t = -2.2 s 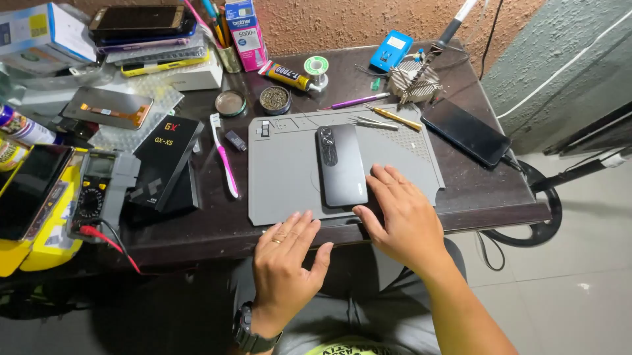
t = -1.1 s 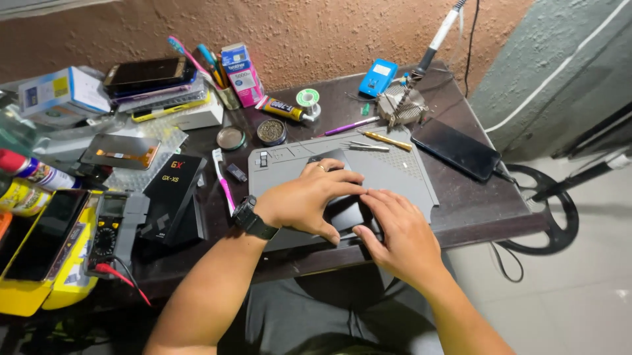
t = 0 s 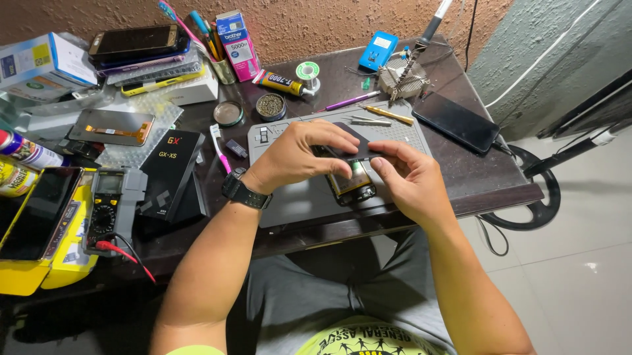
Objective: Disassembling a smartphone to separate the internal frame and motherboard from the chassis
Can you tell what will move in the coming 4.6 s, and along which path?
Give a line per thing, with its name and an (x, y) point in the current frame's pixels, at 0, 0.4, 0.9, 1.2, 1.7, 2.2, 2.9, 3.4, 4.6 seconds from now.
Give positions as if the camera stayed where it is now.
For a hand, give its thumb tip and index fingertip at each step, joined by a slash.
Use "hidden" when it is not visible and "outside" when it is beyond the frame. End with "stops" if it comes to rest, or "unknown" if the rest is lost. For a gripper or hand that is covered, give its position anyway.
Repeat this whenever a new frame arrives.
gray phone back cover: (348, 144) (346, 131) (369, 118) (383, 113) (382, 118) (379, 124) (367, 133) stops
black phone internal frame: (348, 156) (346, 136) (369, 119) (381, 113) (375, 116) (371, 122) (362, 132) (358, 134) (344, 146)
left hand: (354, 177)/(359, 152) (344, 145)/(343, 111) (321, 124)/(326, 96) (328, 132)/(335, 95) (327, 116)/(332, 107) (324, 119)/(330, 112) (338, 127)/(318, 107) (333, 128)/(315, 92) (340, 137)/(324, 94)
right hand: (376, 160)/(370, 143) (379, 144)/(376, 130) (414, 139)/(406, 132) (426, 138)/(418, 134) (417, 143)/(411, 143) (412, 149)/(425, 123) (392, 159)/(408, 123) (396, 160)/(406, 129) (383, 158)/(370, 135)

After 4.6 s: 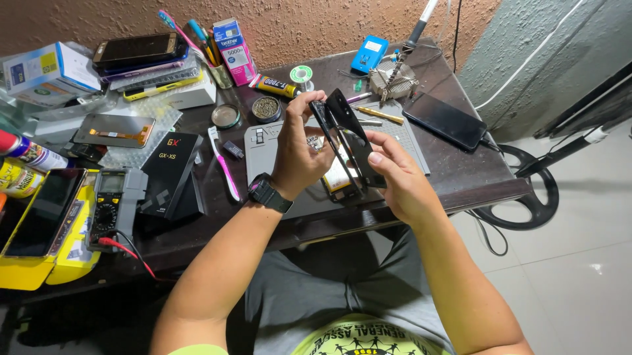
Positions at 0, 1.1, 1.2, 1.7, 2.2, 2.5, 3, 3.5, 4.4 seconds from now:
gray phone back cover: (355, 136) (382, 136) (385, 136) (381, 102) (360, 84) (357, 82) (333, 83) (326, 94) (325, 95)
black phone internal frame: (335, 145) (329, 143) (323, 137) (273, 109) (283, 111) (284, 111) (286, 114) (289, 114) (317, 167)
left hand: (331, 137)/(314, 95) (326, 125)/(307, 89) (321, 118)/(296, 83) (256, 94)/(235, 67) (274, 92)/(246, 66) (278, 93)/(249, 64) (282, 97)/(250, 63) (265, 108)/(257, 68) (282, 173)/(272, 148)
right hand: (372, 155)/(360, 134) (405, 148)/(383, 139) (409, 143)/(390, 137) (407, 111)/(395, 111) (383, 102)/(371, 88) (377, 109)/(368, 85) (353, 96)/(356, 80) (343, 98)/(346, 93) (360, 162)/(353, 154)

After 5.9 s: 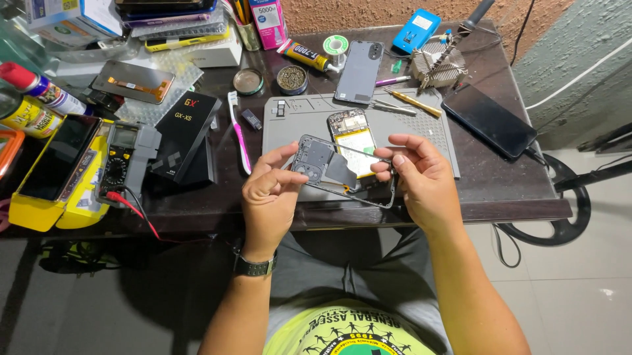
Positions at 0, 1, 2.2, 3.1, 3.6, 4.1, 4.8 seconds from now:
black phone internal frame: (343, 171) (341, 168) (341, 174) (309, 170) (314, 175) (315, 180) (345, 137)
phone chassis with battery: (355, 145) (355, 145) (355, 145) (357, 149) (354, 146) (411, 151) (417, 128)
metal tweezers: (394, 108) (394, 108) (394, 108) (394, 108) (394, 108) (394, 108) (387, 96)
left hand: (303, 175)/(308, 180) (298, 172)/(304, 179) (296, 173)/(289, 148) (256, 168)/(256, 152) (258, 161)/(260, 145) (279, 132)/(279, 120) (344, 83)/(349, 89)
right hand: (397, 157)/(394, 137) (400, 154)/(394, 136) (380, 165)/(378, 149) (353, 159)/(370, 130) (353, 160)/(371, 120) (413, 170)/(426, 115) (391, 107)/(389, 99)

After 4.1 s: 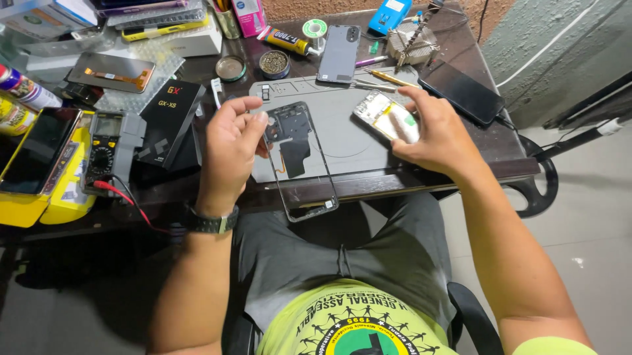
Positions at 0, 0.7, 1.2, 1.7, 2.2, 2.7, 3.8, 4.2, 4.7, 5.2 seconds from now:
black phone internal frame: (300, 161) (326, 120) (318, 117) (329, 110) (328, 120) stops
phone chassis with battery: (389, 120) (393, 93) stops
metal tweezers: (374, 85) (363, 79) (358, 81) (347, 62) (337, 72) (327, 68) stops
left hand: (261, 114)/(260, 103) (321, 66)/(326, 72) (318, 59)/(327, 63) (305, 62)/(306, 74) (304, 69)/(313, 78) (297, 66)/(321, 60) (295, 63)/(321, 59) (297, 63)/(325, 59) (297, 65)/(323, 62) (299, 65)/(326, 64)
right hand: (393, 146)/(401, 92) (368, 90)/(366, 82) (368, 82)/(364, 75) (352, 65)/(342, 54) (342, 76)/(334, 68) (338, 71)/(328, 65) stops

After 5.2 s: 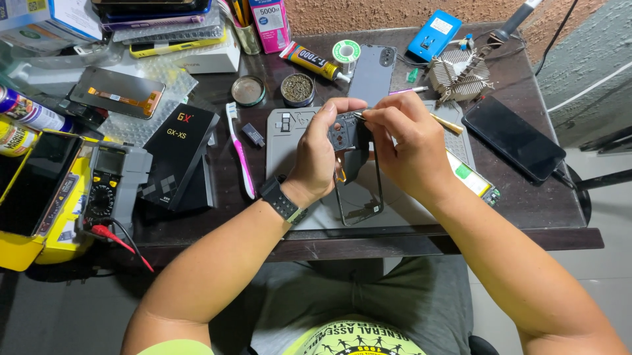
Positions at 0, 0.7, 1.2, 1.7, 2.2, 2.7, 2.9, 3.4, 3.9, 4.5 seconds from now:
black phone internal frame: (354, 167) (355, 167) (347, 149) (324, 138) (323, 138) (318, 137) stops
metal tweezers: (362, 116) (363, 116) (345, 111) (321, 110) (316, 117) (314, 122) (319, 116) (317, 119) (316, 120) (314, 123)
left hand: (331, 108)/(361, 104) (328, 110)/(356, 103) (304, 96)/(345, 82) (301, 102)/(328, 78) (300, 108)/(325, 81) (299, 112)/(322, 87) (302, 110)/(324, 84) (302, 113)/(324, 89) stops
right hand: (376, 118)/(366, 117) (375, 115)/(366, 114) (356, 116)/(342, 106) (332, 116)/(325, 117) (325, 119)/(326, 128) (318, 123)/(321, 134) (327, 119)/(327, 130) (322, 122)/(327, 135) (322, 123)/(327, 136) (320, 127)/(321, 138)

